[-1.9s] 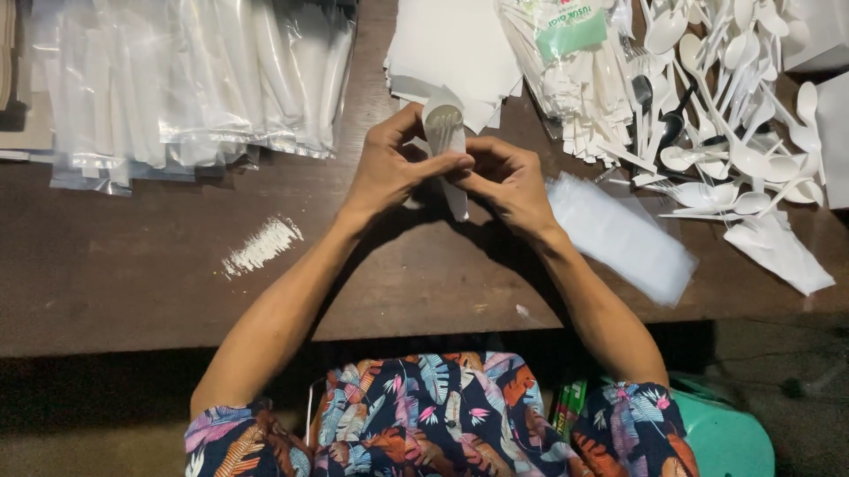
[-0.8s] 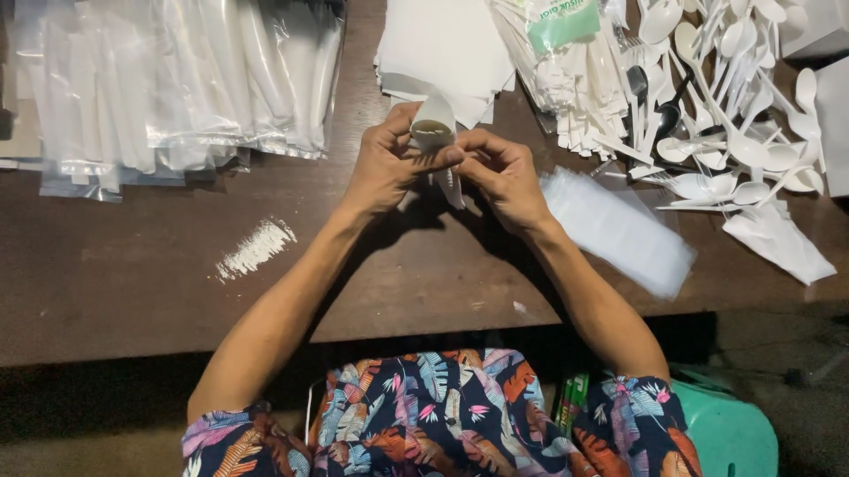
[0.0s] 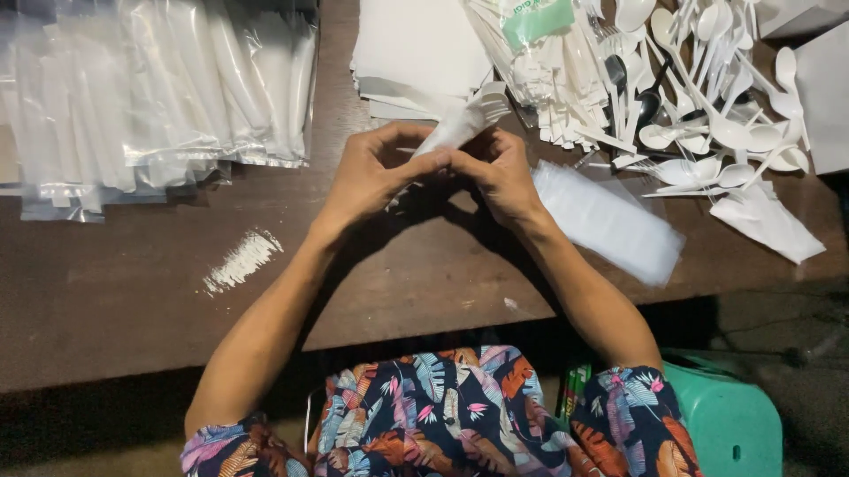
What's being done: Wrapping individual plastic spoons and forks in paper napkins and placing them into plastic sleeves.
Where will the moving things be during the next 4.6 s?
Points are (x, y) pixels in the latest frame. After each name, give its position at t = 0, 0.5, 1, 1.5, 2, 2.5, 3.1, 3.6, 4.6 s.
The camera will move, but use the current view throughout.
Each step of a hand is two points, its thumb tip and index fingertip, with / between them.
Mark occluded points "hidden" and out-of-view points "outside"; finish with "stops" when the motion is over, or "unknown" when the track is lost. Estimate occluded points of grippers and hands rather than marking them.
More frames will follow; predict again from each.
napkin-wrapped spoon and fork: (448, 140) (432, 169) (424, 184) (422, 183) (424, 174) (425, 170) (419, 192) (406, 194) (406, 194)
clear plastic sleeve: hidden hidden hidden hidden hidden hidden hidden (586, 215) (526, 204)
left hand: (453, 167)/(441, 136) (429, 183)/(421, 166) (394, 218)/(397, 187) (326, 225)/(340, 139) (419, 166)/(421, 172) (425, 173)/(418, 182) (408, 203)/(395, 196) (509, 204)/(494, 199) (524, 207)/(528, 189)
right hand: (440, 156)/(449, 141) (447, 141)/(455, 129) (438, 162)/(444, 153) (450, 146)/(456, 144) (438, 159)/(442, 156) (436, 169)/(442, 156) (430, 188)/(438, 154) (582, 189)/(583, 165) (551, 222)/(562, 159)

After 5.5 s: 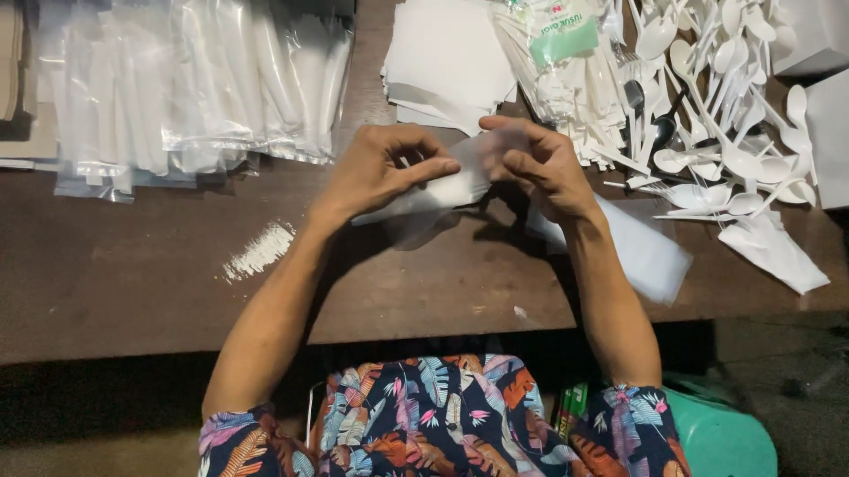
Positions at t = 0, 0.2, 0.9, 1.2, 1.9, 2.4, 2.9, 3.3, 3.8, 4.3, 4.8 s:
napkin-wrapped spoon and fork: (427, 199) (427, 199) (427, 199) (427, 199) (427, 199) (420, 200) (423, 201) (425, 204) (428, 207) (515, 153) (522, 175)
clear plastic sleeve: (451, 175) (450, 167) (442, 175) (452, 166) (419, 123) (414, 129) (419, 132) (421, 136) (419, 142) (426, 143) (420, 171)
left hand: (454, 167)/(446, 167) (447, 163)/(443, 165) (442, 156)/(438, 150) (438, 145)/(441, 150) (392, 125)/(387, 120) (392, 136)/(382, 127) (390, 131)/(387, 134) (395, 134)/(390, 138) (398, 137)/(393, 139) (399, 148)/(397, 148) (413, 177)/(410, 162)
right hand: (501, 154)/(490, 124) (496, 149)/(492, 148) (480, 159)/(484, 159) (494, 146)/(492, 143) (481, 144)/(477, 128) (428, 209)/(421, 180) (426, 202)/(426, 191) (431, 211)/(431, 197) (434, 212)/(435, 196) (536, 168)/(531, 153) (543, 187)/(534, 170)

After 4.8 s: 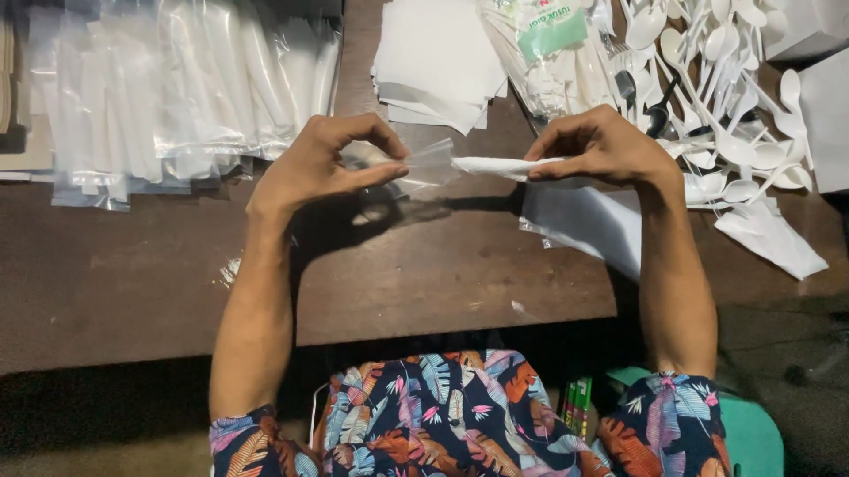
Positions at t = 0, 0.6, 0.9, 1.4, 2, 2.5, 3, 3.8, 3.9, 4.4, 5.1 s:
napkin-wrapped spoon and fork: (515, 168) (504, 174) (490, 175) (444, 186) (456, 139) (423, 147) (417, 146) (431, 162) (435, 167) (433, 179) (437, 185)
clear plastic sleeve: (411, 168) (406, 165) (407, 184) (395, 207) (381, 184) (408, 154) (412, 147) (425, 155) (422, 161) (423, 177) (427, 180)
left hand: (405, 174)/(401, 160) (398, 163)/(397, 146) (415, 189)/(410, 159) (422, 213)/(426, 174) (417, 168)/(411, 125) (433, 172)/(427, 115) (436, 163)/(431, 120) (366, 152)/(366, 152) (379, 155)/(368, 111) (424, 199)/(419, 177) (426, 202)/(419, 186)
right hand: (536, 179)/(527, 163) (532, 182)/(523, 167) (506, 189)/(504, 170) (460, 193)/(452, 162) (491, 144)/(485, 93) (454, 144)/(459, 124) (446, 153)/(450, 140) (490, 130)/(499, 125) (481, 139)/(492, 131) (467, 129)/(461, 133) (612, 161)/(609, 144)

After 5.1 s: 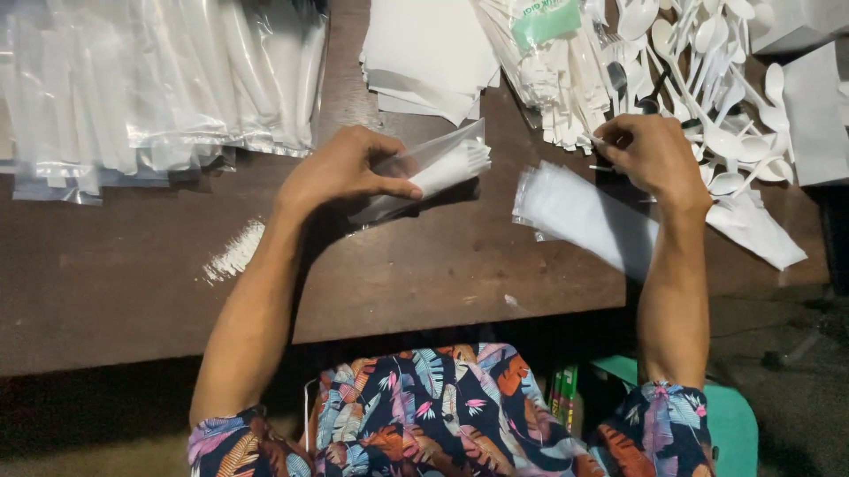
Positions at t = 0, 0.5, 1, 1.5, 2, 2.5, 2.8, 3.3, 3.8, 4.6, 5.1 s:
napkin-wrapped spoon and fork: (430, 179) (437, 182) (442, 182) (456, 168) (458, 166) (461, 164) (461, 159) (446, 148) (316, 101) (132, 36) (132, 36)
clear plastic sleeve: (419, 174) (426, 177) (429, 178) (445, 168) (449, 167) (451, 165) (453, 155) (439, 143) (306, 95) (129, 40) (129, 40)
paper-wrapped toothpick: (600, 142) (550, 111) (498, 126) (463, 133) (435, 147) (425, 180) (428, 174) (413, 174) (292, 150) hidden hidden
left hand: (418, 196)/(410, 180) (420, 206)/(418, 180) (424, 205)/(422, 181) (445, 188)/(443, 173) (449, 183)/(447, 165) (451, 185)/(453, 162) (454, 181)/(450, 156) (440, 165)/(438, 135) (297, 116)/(294, 98) (130, 68)/(51, 55) (382, 85)/(397, 67)
right hand: (603, 154)/(600, 137) (570, 127)/(561, 108) (526, 128)/(523, 110) (500, 98)/(494, 89) (505, 89)/(494, 101) (512, 72)/(500, 82) (481, 113)/(491, 74) (477, 76)/(489, 44) (315, 9)/outside outside (461, 108)/(463, 79)

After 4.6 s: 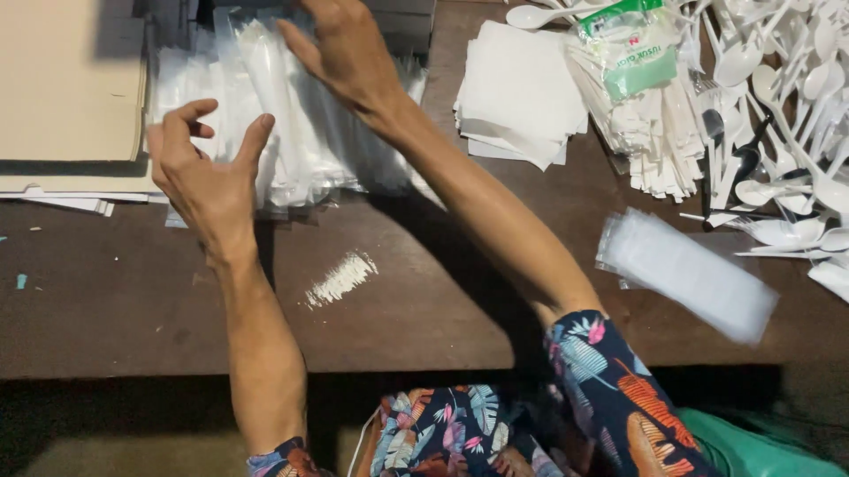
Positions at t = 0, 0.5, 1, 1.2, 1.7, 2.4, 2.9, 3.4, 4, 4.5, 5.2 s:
white paper napkin: (520, 90) (521, 90) (524, 136) (503, 238) (508, 253) (501, 254) stops
white plastic spoon: hidden hidden hidden hidden hidden hidden hidden hidden outside outside (798, 135)
white plastic fork: hidden hidden hidden hidden hidden hidden hidden hidden hidden (831, 106) (711, 92)
left hand: (267, 118)/(213, 109) (470, 127)/(486, 112) (461, 177)/(476, 162) (481, 312)/(470, 277) (497, 296)/(506, 221) (567, 253)/(586, 168) (701, 106)/(719, 96) (718, 110)/(732, 111) (736, 106)/(766, 91) (769, 130)/(808, 110) (712, 66)/(696, 63)
right hand: (279, 26)/(290, 5) (544, 149)/(548, 122) (566, 170)/(556, 158) (559, 261)/(553, 253) (528, 285)/(524, 221) (789, 154)/(804, 133) (832, 137)/(843, 128) outside outside (821, 132)/(839, 131) (813, 129)/(814, 112)

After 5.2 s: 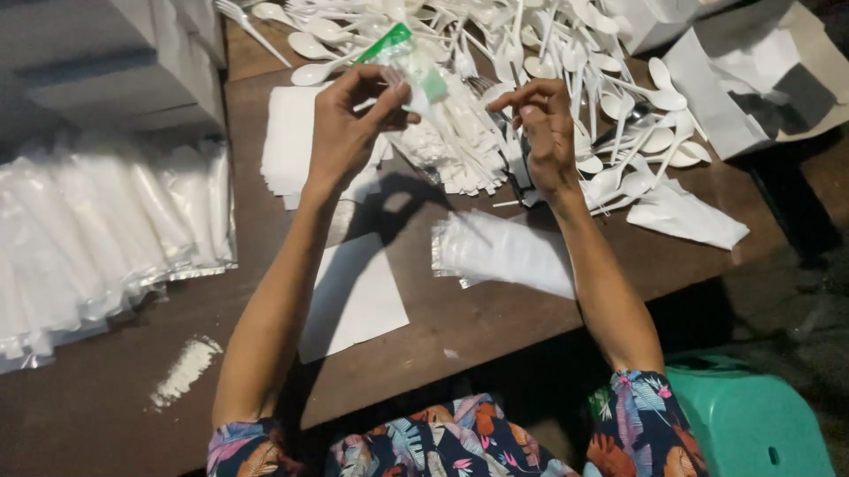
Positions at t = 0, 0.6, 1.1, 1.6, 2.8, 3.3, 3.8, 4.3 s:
white paper napkin: (352, 297) (352, 297) (352, 297) (352, 297) (352, 297) (352, 297) (337, 296) (327, 303)
white plastic spoon: (520, 117) (364, 144) (343, 176) (325, 200) (323, 289) (334, 292) stops
white plastic fork: (422, 106) (355, 196) (347, 192) (324, 204) (321, 289) (333, 292) stops
left hand: (406, 87)/(400, 87) (298, 189)/(294, 186) (293, 182)/(288, 188) (284, 188)/(279, 174) (295, 273)/(282, 259) (318, 278)/(316, 266) (303, 300)/(302, 282) (311, 292)/(307, 276)
right hand: (526, 109)/(521, 96) (392, 139)/(398, 127) (375, 186)/(382, 174) (359, 202)/(352, 194) (344, 301)/(353, 288) (363, 252)/(371, 239) (359, 256)/(349, 232) (345, 274)/(334, 227)

